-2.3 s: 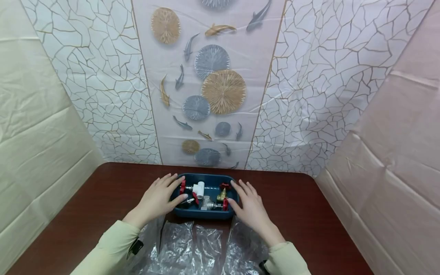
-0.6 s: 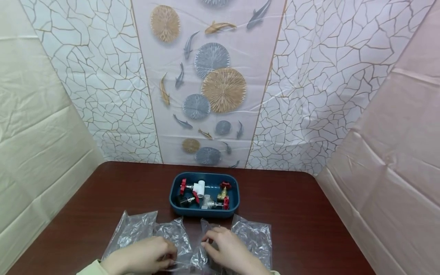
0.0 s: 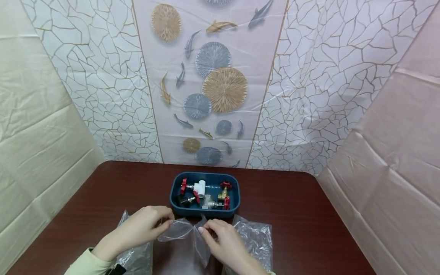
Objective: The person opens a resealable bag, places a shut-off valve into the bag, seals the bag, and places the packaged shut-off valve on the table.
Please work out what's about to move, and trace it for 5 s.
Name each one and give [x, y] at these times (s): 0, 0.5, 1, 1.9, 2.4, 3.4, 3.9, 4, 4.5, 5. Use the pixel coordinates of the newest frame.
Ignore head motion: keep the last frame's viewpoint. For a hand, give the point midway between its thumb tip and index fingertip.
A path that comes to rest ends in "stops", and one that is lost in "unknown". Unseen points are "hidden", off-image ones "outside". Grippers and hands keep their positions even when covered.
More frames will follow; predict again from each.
clear resealable bag: [175, 234] [184, 220] [191, 220] [186, 218] [179, 220] [178, 224] [176, 225] [175, 225] [174, 228] [175, 231]
clear resealable bag: [203, 243] [193, 252] stops
left hand: [178, 222] [187, 210] [198, 220] [182, 208] [170, 208] [174, 211] [171, 212] [170, 212] [170, 215] [170, 217]
right hand: [205, 230] [197, 222] [195, 218] [201, 224] [204, 225] [194, 233] [198, 213] [196, 205] [189, 193] [185, 203]

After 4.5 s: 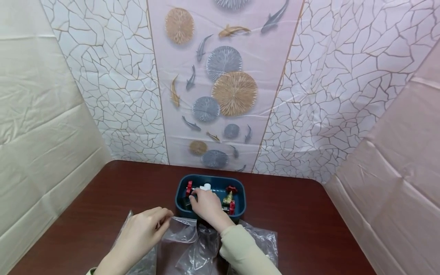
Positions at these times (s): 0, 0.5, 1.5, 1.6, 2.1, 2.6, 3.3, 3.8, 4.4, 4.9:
black valve with red handle: [189, 202] hidden hidden [187, 203] [193, 198] [192, 199] [199, 188] [196, 192] [192, 211] [188, 229]
right hand: [195, 195] [190, 206] [190, 202] [189, 200] [194, 197] [196, 200] [201, 182] [197, 187] [193, 204] [187, 221]

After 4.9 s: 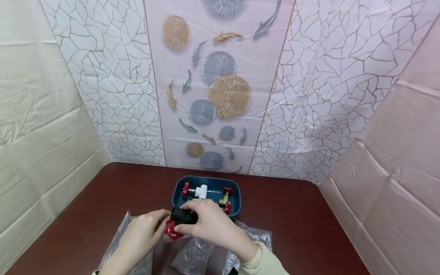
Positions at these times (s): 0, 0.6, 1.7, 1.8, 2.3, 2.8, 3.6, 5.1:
clear resealable bag: [175, 237] [174, 238] [176, 241] [175, 240] [172, 239] [174, 244] [185, 247] [182, 233]
black valve with red handle: [180, 222] [179, 222] [179, 231] [178, 231] [178, 230] [180, 233] [188, 234] [183, 240]
left hand: [176, 217] [178, 216] [182, 218] [181, 217] [181, 219] [183, 224] [184, 232] [177, 214]
right hand: [182, 218] [182, 219] [180, 229] [179, 228] [178, 227] [180, 231] [198, 230] [202, 210]

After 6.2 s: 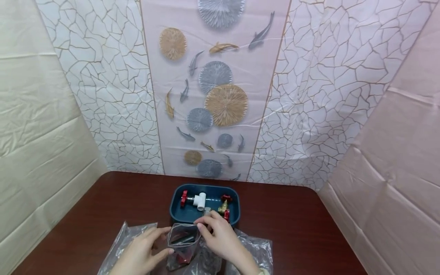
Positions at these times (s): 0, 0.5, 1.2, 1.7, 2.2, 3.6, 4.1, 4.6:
clear resealable bag: [183, 245] [183, 246] [182, 251] [181, 252] [181, 251] [188, 258] stops
black valve with red handle: [183, 247] [183, 248] [181, 251] [181, 252] [180, 251] [185, 262] stops
left hand: [179, 238] [175, 238] [171, 250] stops
right hand: [200, 224] [202, 235] [207, 241] [207, 243] [205, 244] [199, 248] stops

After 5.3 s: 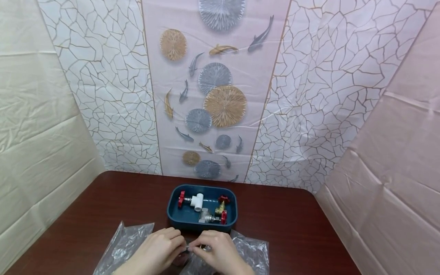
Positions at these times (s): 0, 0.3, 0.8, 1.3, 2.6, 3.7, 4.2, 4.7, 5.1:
left hand: [190, 247] [189, 249] [188, 248] [182, 251] [178, 251] [176, 254] [176, 252] [182, 251] [184, 254]
right hand: [195, 246] [195, 246] [194, 250] [193, 253] [189, 248] [188, 251] stops

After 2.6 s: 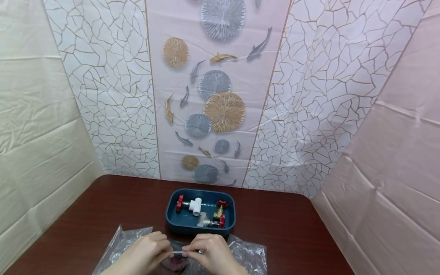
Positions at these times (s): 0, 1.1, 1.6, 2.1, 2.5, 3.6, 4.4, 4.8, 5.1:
left hand: [177, 253] [175, 256] [176, 254] [181, 253] [183, 256] [173, 253] [165, 250] [164, 246] [163, 244]

